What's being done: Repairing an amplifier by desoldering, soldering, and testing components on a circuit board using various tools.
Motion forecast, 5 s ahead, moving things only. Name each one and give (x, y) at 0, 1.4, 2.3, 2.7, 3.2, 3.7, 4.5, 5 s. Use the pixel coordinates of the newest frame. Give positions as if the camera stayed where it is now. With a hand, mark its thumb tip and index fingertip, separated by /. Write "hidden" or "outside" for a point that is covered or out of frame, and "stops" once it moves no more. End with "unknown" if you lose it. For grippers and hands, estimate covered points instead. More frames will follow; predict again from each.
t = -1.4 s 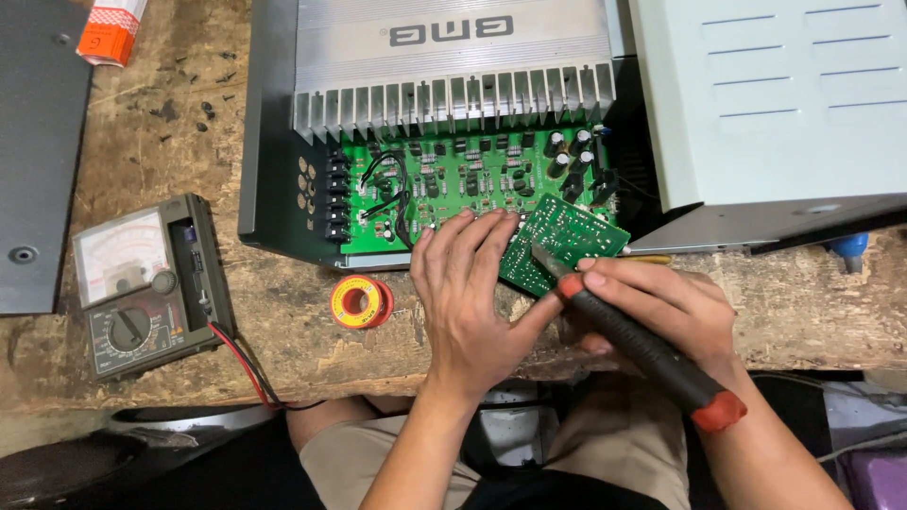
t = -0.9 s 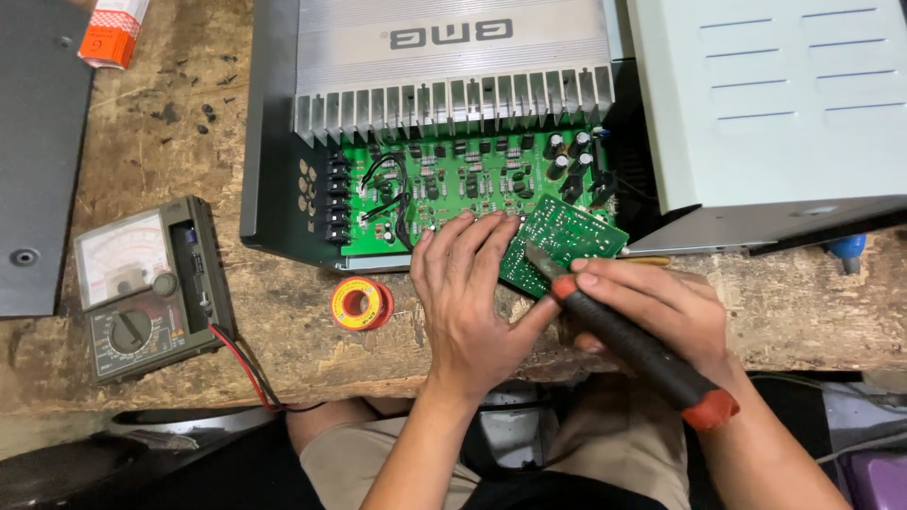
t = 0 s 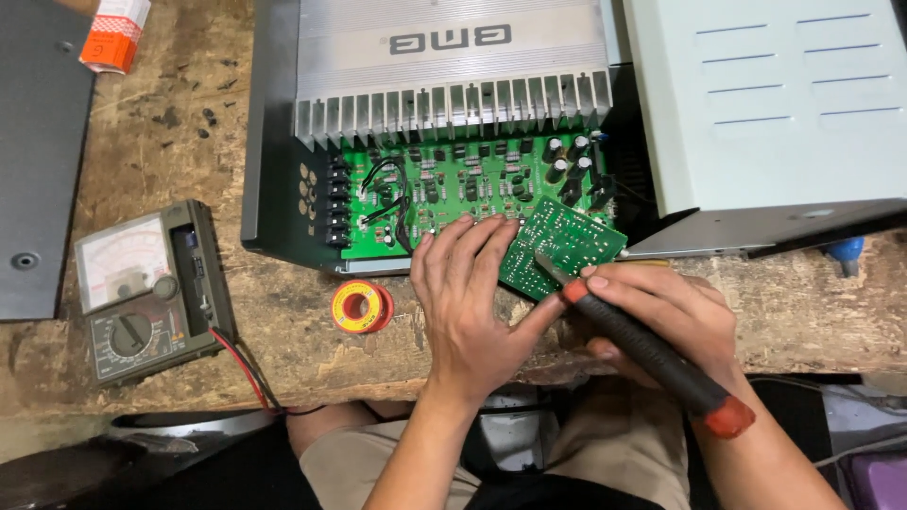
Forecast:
orange and black utility knife: (652, 351) (643, 350) (634, 346) (628, 352) (626, 350) (632, 349) (620, 358) (628, 363)
small green circuit board: (561, 251) (560, 253) (554, 251) (556, 259) (549, 259) (551, 260) stops
left hand: (565, 288)/(511, 227) (565, 290)/(509, 227) (558, 293)/(505, 224) (553, 306)/(508, 232) stops
right hand: (590, 347)/(591, 286) (580, 343)/(588, 283) (580, 346)/(584, 279) (579, 350)/(589, 281) (583, 353)/(595, 280) (584, 347)/(600, 276) (573, 359)/(580, 292) (581, 368)/(590, 295)

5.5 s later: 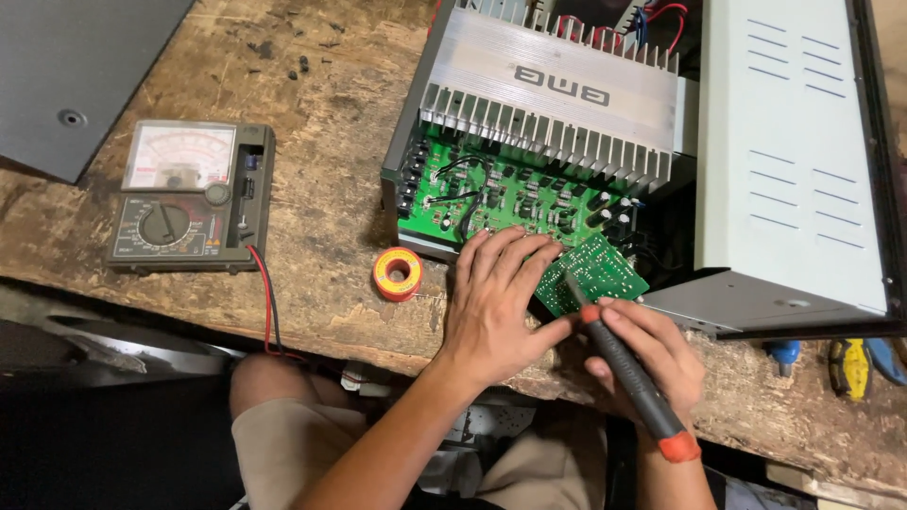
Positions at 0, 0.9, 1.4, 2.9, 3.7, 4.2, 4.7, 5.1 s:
orange and black utility knife: (631, 374) (637, 375) (634, 374) (630, 370) (628, 369) (626, 372) (702, 397) (672, 374)
right hand: (592, 362)/(610, 312) (600, 363)/(615, 313) (597, 365)/(612, 314) (592, 361)/(608, 307) (589, 361)/(606, 308) (586, 367)/(601, 313) (705, 397)/(673, 317) (599, 310)/(628, 286)

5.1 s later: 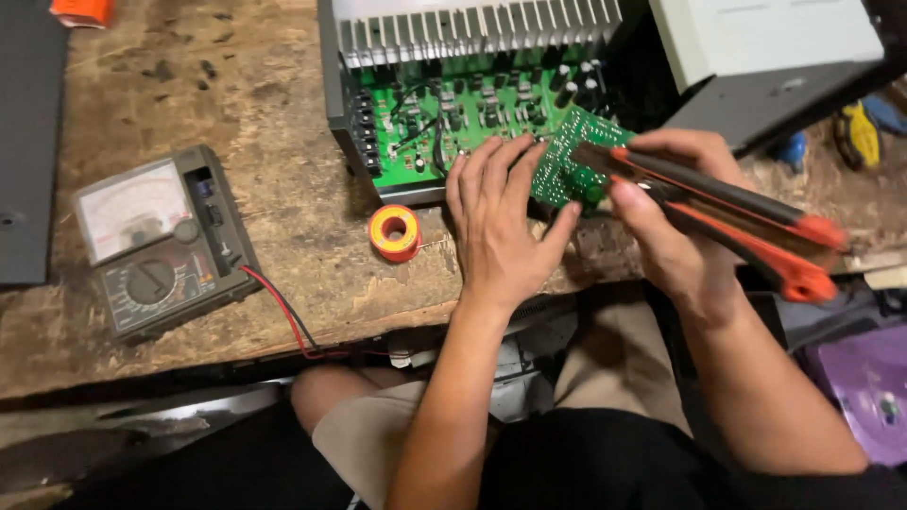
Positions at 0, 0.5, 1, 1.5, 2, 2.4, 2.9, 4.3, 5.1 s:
orange and black utility knife: (716, 208) (678, 195) (682, 187) (674, 189) (678, 185) (685, 194) outside outside outside
small green circuit board: (581, 160) (575, 162) (577, 162) (577, 160) (578, 160) (580, 162) (586, 171) (595, 176) (589, 185)
blue-handled brush: (884, 115) (884, 115) (884, 115) (884, 115) (884, 115) (884, 115) (884, 115) (648, 194) (673, 249)
left hand: (576, 203)/(542, 145) (571, 203)/(541, 150) (582, 210)/(543, 150) (581, 211)/(544, 153) (579, 205)/(545, 148) (579, 206)/(547, 152) (598, 210)/(558, 153) (621, 234)/(550, 161) (599, 252)/(555, 176)
right hand: (620, 179)/(639, 143) (581, 168)/(598, 141) (577, 157)/(599, 133) (566, 163)/(588, 139) (571, 169)/(594, 137) (587, 173)/(608, 142) outside (702, 250)/(687, 209) (768, 281)/(726, 248)

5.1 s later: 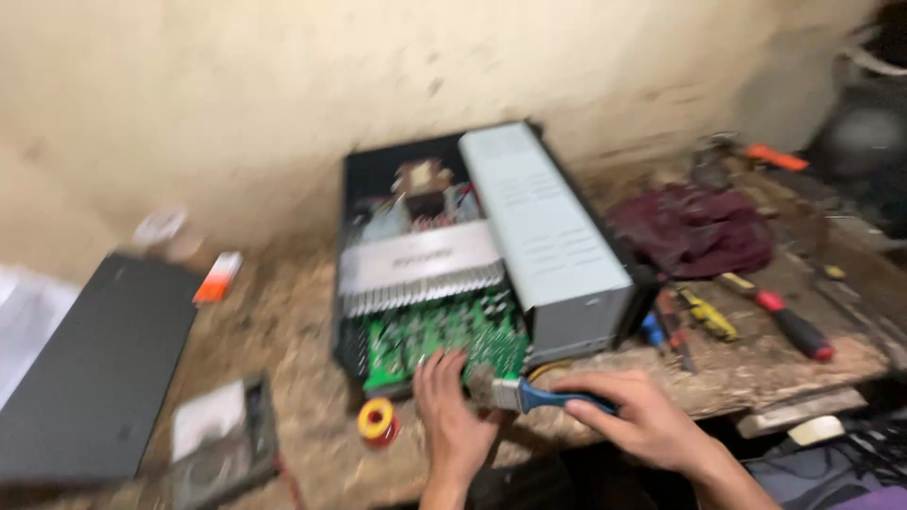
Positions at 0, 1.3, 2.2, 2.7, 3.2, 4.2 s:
small green circuit board: (495, 361) (503, 355) (503, 355) (503, 355) (503, 355) (509, 347)
red multimeter probe: hidden hidden outside outside outside (491, 367)
black multimeter probe: hidden hidden hidden (534, 439) (562, 388) (539, 362)
left hand: (508, 407)/(464, 358) outside outside outside outside (516, 345)/(505, 335)
right hand: (568, 407)/(549, 390) (524, 314)/(506, 306) outside (543, 453)/(529, 446) (539, 370)/(540, 362) (524, 348)/(524, 343)

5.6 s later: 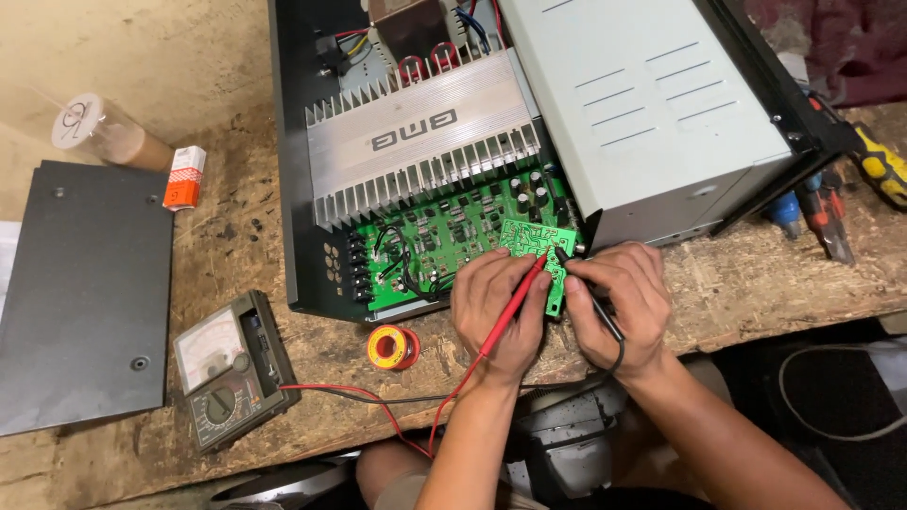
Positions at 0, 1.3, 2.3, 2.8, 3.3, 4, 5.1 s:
red multimeter probe: (513, 306) (516, 308) (518, 312) (517, 321) (516, 324) (511, 312) (509, 323)
left hand: (547, 274)/(535, 261) (548, 273)/(536, 263) (545, 272)/(539, 265) (540, 277)/(535, 268) (541, 285)/(530, 273) (539, 275)/(527, 265) (531, 284)/(519, 274)
right hand: (569, 277)/(567, 268) (566, 277)/(567, 268) (552, 286)/(549, 275) (566, 291)/(560, 272) (570, 287)/(564, 270) (558, 287)/(550, 277) (572, 275)/(565, 263)

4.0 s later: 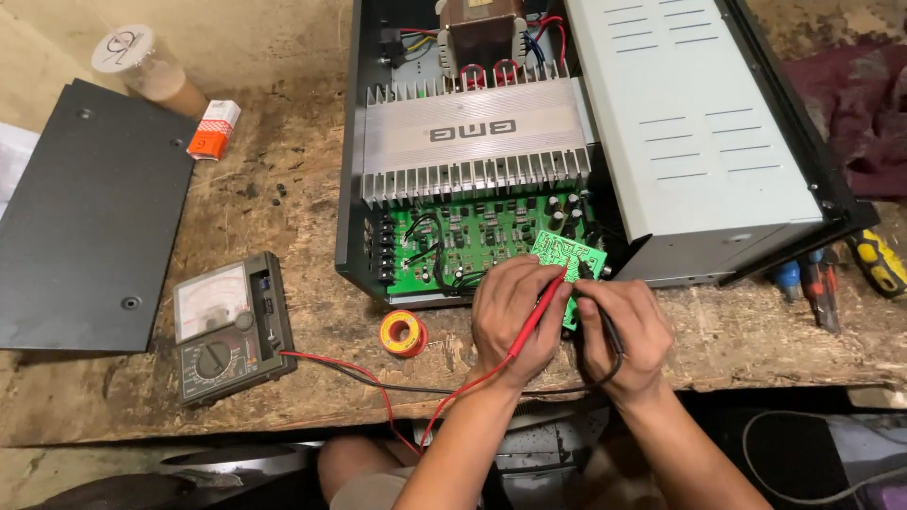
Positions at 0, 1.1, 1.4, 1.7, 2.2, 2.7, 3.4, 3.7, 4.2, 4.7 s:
small green circuit board: (567, 273) (567, 272) (564, 274) (564, 279) (565, 283) (573, 288) (575, 288) (575, 289) (569, 295) (576, 308)
red multimeter probe: (536, 313) (536, 321) (531, 325) (519, 322) (517, 309) (523, 321) (525, 322) (527, 320) (515, 315) (523, 325)
left hand: (568, 283)/(559, 271) (565, 288)/(556, 277) (565, 287)/(555, 279) (549, 282)/(542, 266) (538, 271)/(530, 242) (547, 273)/(541, 252) (548, 272)/(543, 253) (547, 271)/(540, 252) (546, 279)/(532, 270) (563, 292)/(549, 280)
right hand: (582, 298)/(575, 288) (595, 291)/(588, 279) (591, 301)/(581, 288) (590, 300)/(582, 288) (594, 311)/(591, 279) (587, 317)/(578, 296) (589, 310)/(580, 288) (588, 314)/(581, 292) (587, 308)/(593, 289) (600, 319)/(598, 296)

